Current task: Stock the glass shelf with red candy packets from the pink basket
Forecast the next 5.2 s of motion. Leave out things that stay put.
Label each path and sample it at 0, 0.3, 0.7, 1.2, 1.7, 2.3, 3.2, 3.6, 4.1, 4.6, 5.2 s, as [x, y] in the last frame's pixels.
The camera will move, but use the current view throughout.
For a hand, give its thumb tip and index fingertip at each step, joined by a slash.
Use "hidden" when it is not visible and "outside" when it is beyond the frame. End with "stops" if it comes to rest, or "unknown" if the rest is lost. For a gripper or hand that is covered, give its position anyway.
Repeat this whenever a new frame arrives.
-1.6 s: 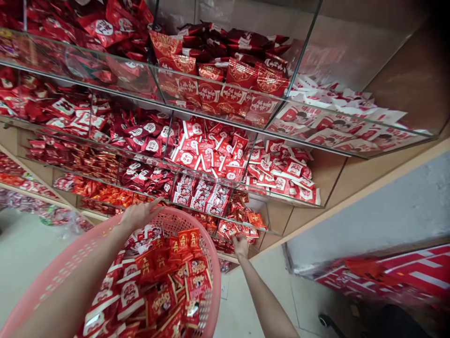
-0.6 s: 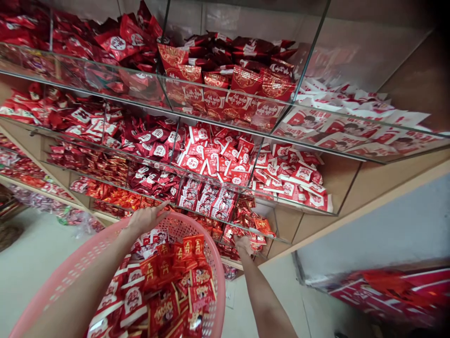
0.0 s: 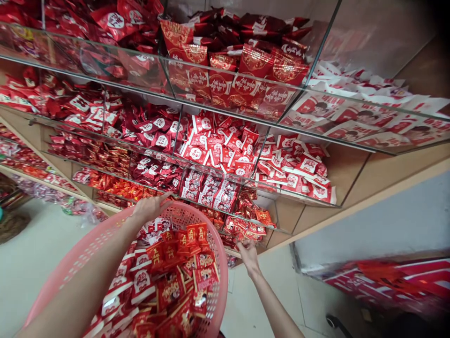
pink plastic basket: [137, 284] [139, 283] [138, 283] [136, 284] [136, 282] [138, 277] [138, 276] [139, 274] [138, 281] [137, 287] [136, 289]
red candy packet: [240, 241] [232, 251] [186, 264] [179, 274] [178, 279] hidden hidden hidden hidden hidden hidden
red candy packet: hidden hidden hidden hidden hidden hidden hidden [245, 240] [224, 276] [203, 298] [165, 295]
right hand: [238, 239]/[242, 243] [232, 247]/[239, 246] [191, 276]/[186, 258] [183, 285]/[179, 270] [187, 284]/[184, 277] [237, 225]/[234, 229] [237, 213]/[236, 217] [253, 241]/[253, 242] [231, 254]/[220, 257] [201, 269]/[197, 266] [163, 294]/[163, 281]

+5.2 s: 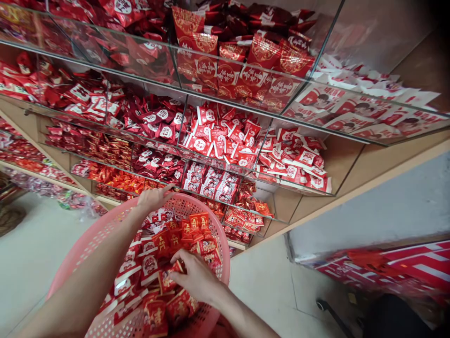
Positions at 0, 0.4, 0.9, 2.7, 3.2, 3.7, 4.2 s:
red candy packet: [172, 276] [165, 279] [159, 289] hidden hidden hidden hidden
red candy packet: hidden hidden hidden hidden [244, 235] [191, 261] [181, 271]
right hand: [171, 275]/[170, 264] [160, 280]/[161, 269] [163, 287]/[164, 276] unknown

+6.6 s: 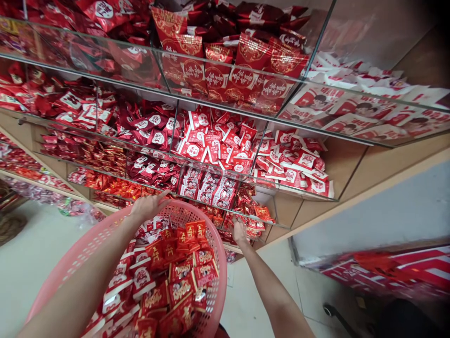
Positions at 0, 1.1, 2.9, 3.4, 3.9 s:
pink plastic basket: [136, 282] [135, 284] [145, 262] [148, 254] [147, 256]

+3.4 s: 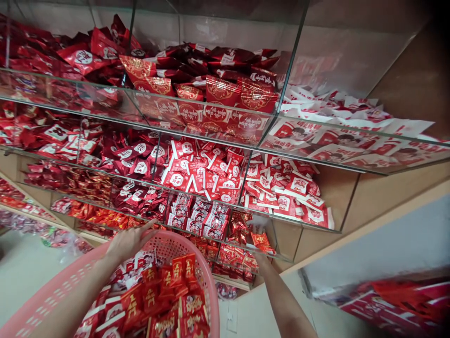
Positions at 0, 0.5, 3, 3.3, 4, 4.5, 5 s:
pink plastic basket: [125, 306] [123, 309] [119, 318] [118, 321] [117, 323] [110, 337] outside

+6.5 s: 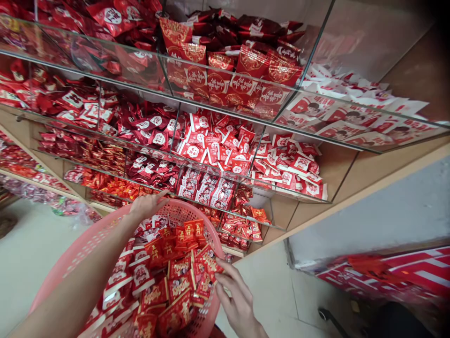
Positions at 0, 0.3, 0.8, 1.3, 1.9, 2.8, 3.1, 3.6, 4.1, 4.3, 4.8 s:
red candy packet: [211, 262] [187, 282] hidden hidden hidden hidden hidden hidden hidden hidden hidden
red candy packet: hidden hidden hidden hidden hidden hidden hidden [248, 241] [227, 256] [215, 264] [200, 292]
right hand: [220, 286]/[214, 277] [192, 308]/[195, 294] [162, 314]/[152, 310] [161, 313]/[153, 304] [230, 244]/[224, 239] [252, 227]/[253, 226] [252, 228]/[253, 225] [247, 242]/[249, 239] [227, 251]/[231, 255] [219, 253]/[220, 260] [199, 276]/[204, 278]

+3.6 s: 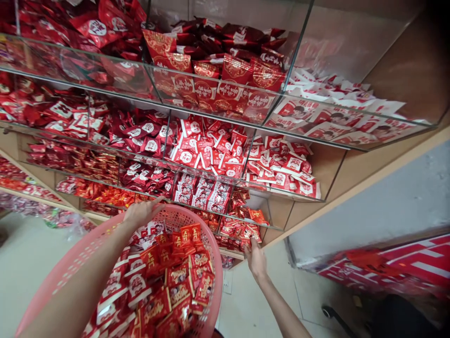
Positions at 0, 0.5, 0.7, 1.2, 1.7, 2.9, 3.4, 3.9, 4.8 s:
red candy packet: [247, 243] [225, 262] [213, 271] [199, 301] [173, 333] hidden hidden hidden hidden
red candy packet: hidden hidden hidden hidden hidden hidden hidden [249, 236] [199, 263]
right hand: [246, 245]/[247, 241] [224, 256]/[229, 260] [216, 259]/[218, 265] [196, 285]/[202, 286] [178, 321]/[179, 324] [243, 231]/[250, 233] [241, 230]/[250, 228] [244, 238]/[250, 238] [208, 268]/[207, 258]

